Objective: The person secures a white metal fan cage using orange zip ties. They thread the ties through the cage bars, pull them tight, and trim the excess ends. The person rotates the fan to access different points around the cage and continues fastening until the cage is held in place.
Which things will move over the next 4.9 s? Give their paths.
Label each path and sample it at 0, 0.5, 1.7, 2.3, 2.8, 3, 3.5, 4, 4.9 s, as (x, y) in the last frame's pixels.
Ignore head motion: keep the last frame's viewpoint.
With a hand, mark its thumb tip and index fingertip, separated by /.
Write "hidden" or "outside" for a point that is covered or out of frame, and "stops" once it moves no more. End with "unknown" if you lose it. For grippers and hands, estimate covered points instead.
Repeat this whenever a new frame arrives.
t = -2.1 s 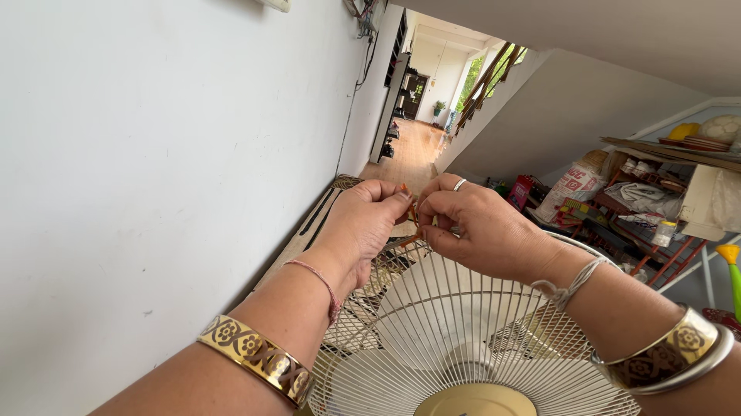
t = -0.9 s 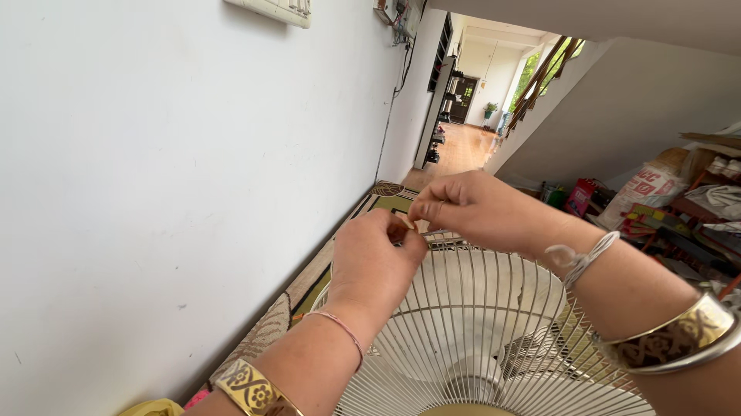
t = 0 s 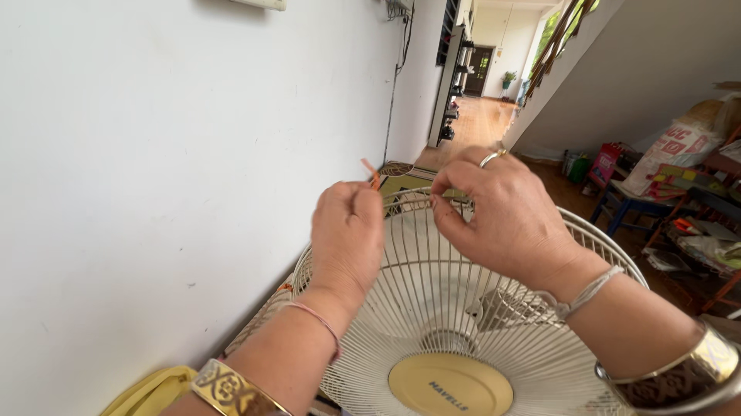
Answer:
orange zip tie: (373, 174) (502, 252) hidden hidden hidden hidden hidden hidden hidden
left hand: (367, 185)/(371, 188) (493, 270)/(490, 262) (342, 364)/(351, 370) (273, 276)/(295, 290) (316, 212)/(330, 230) (354, 191)/(359, 211) (446, 171)/(427, 185) (313, 214)/(321, 217) (341, 207)/(338, 231)
right hand: (439, 201)/(444, 191) (501, 296)/(499, 244) outside/(671, 406) (533, 187)/(540, 212) (662, 253)/(632, 278) (690, 304)/(654, 327) (694, 333)/(651, 334) (517, 210)/(521, 200) (601, 230)/(588, 230)

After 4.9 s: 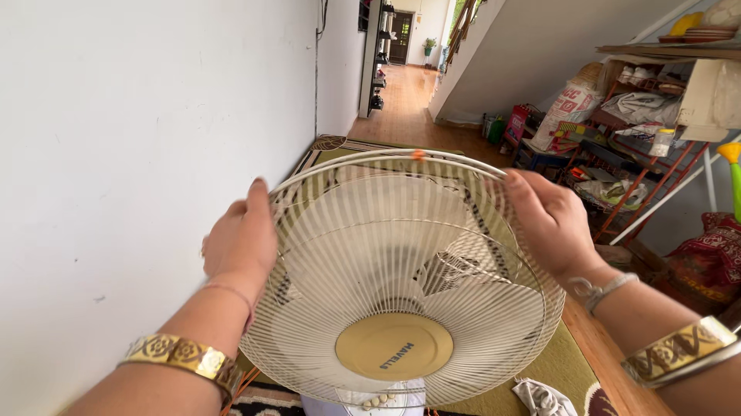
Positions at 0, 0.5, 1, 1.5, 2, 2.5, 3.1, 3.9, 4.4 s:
white metal fan cage: (399, 280) (397, 280) (396, 272) (397, 270) (404, 273) (388, 264) (427, 270) (429, 273) (414, 270)
orange zip tie: (418, 155) (418, 155) (506, 173) (513, 174) (520, 175) (514, 179) stops
left hand: (258, 183)/(261, 210) (340, 141)/(318, 167) (325, 130)/(310, 153) (476, 164)/(465, 149) (497, 172)/(504, 173) (495, 173)/(499, 173) (494, 172)/(514, 177) (506, 172)/(519, 172) (493, 169)/(510, 174)
right hand: (512, 179)/(502, 181) (566, 230)/(541, 234) (499, 184)/(502, 161) (518, 178)/(513, 175) (530, 158)/(520, 168) (546, 174)/(527, 176) (527, 184)/(535, 182) (523, 189)/(519, 190) (522, 178)/(520, 184)

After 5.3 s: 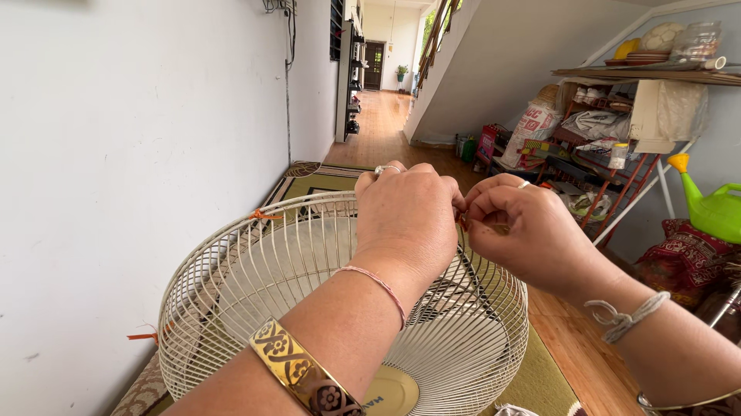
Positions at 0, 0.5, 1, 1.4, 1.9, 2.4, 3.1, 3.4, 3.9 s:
right hand: (471, 233)/(471, 225) (462, 225)/(470, 226) (479, 230)/(485, 235) (469, 222)/(473, 222) (475, 219)/(478, 220) (478, 236)/(475, 228) (464, 215)/(461, 232) (476, 211)/(468, 230) (456, 233)/(466, 230)

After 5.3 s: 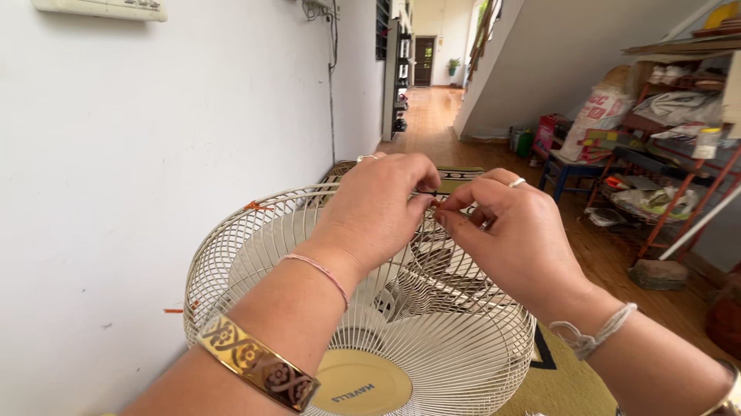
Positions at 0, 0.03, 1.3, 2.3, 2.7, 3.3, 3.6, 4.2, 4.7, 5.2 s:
white metal fan cage: (365, 310) (366, 310) (342, 305) (338, 304) (338, 304) (338, 304) (338, 304) (337, 298) (362, 307) (343, 313)
orange zip tie: (435, 203) (437, 204) (433, 203) (441, 217) (443, 216) (441, 224) (434, 207) (434, 207) (434, 207) hidden
left hand: (427, 198)/(430, 191) (428, 199)/(429, 190) (416, 199)/(426, 195) (438, 198)/(441, 203) (430, 203)/(442, 208) (442, 183)/(433, 193) (376, 115)/(379, 123) (192, 259)/(224, 269) (277, 190)/(274, 200) (200, 228)/(184, 223)
right hand: (446, 220)/(455, 211) (446, 219)/(455, 210) (442, 217)/(450, 211) (450, 224)/(453, 220) (450, 221)/(461, 219) (451, 234)/(453, 222) (422, 244)/(439, 206) (404, 205)/(424, 188) (539, 286)/(542, 277) (420, 212)/(437, 189)

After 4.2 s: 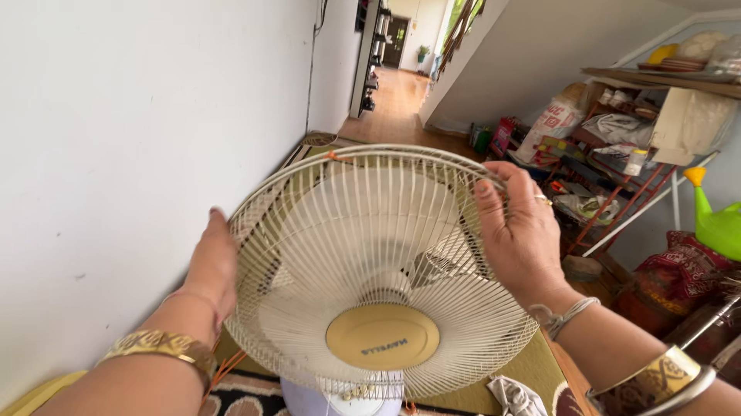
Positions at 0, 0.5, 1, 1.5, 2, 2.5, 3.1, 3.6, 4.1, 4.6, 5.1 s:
white metal fan cage: (382, 272) (399, 283) (396, 286) (397, 283) (397, 285) (392, 284) (393, 277) (399, 278) (394, 286) (424, 286) (433, 286)
orange zip tie: hidden hidden hidden hidden hidden (240, 209) (240, 209) (240, 209) (240, 209) (240, 209) (425, 158)
left hand: (218, 217)/(240, 232) (341, 154)/(323, 164) (254, 182)/(222, 175) (271, 187)/(272, 201) (403, 158)/(374, 160) (370, 169)/(338, 145) (235, 211)/(235, 222) (262, 195)/(250, 223) (431, 156)/(390, 161) (427, 173)/(384, 149) (428, 166)/(414, 161)
right hand: (482, 185)/(490, 172) (565, 276)/(561, 270) (496, 194)/(501, 175) (501, 189)/(499, 182) (560, 259)/(543, 251) (482, 177)/(481, 150) (459, 171)/(464, 162) (497, 179)/(492, 173) (561, 286)/(546, 278) (549, 216)/(537, 190) (454, 157)/(443, 160)

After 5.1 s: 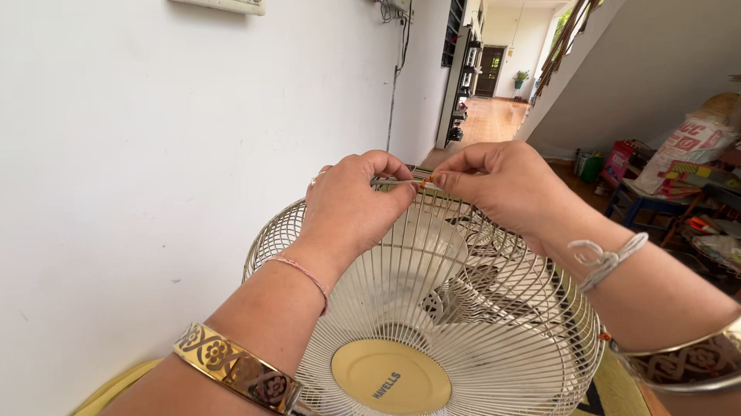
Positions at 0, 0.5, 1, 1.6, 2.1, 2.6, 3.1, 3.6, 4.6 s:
white metal fan cage: (417, 306) (411, 290) (390, 300) (391, 293) (393, 293) (385, 291) (405, 297) stops
orange zip tie: (425, 181) (440, 184) (424, 181) (422, 179) (422, 179) (448, 186) (463, 192) (476, 195) (479, 193)
left hand: (412, 189)/(404, 185) (429, 188)/(413, 181) (424, 186)/(413, 189) (271, 220)/(277, 238) (296, 197)/(285, 212) (460, 196)/(460, 197) (477, 198)/(482, 192) (487, 211)/(481, 199) (471, 206)/(467, 202)
right hand: (439, 180)/(435, 183) (455, 174)/(463, 189) (494, 154)/(485, 185) (533, 202)/(517, 234) (546, 213)/(525, 231) (497, 193)/(493, 199) (496, 202)/(496, 209) (508, 220)/(513, 204) (492, 199)/(493, 204)

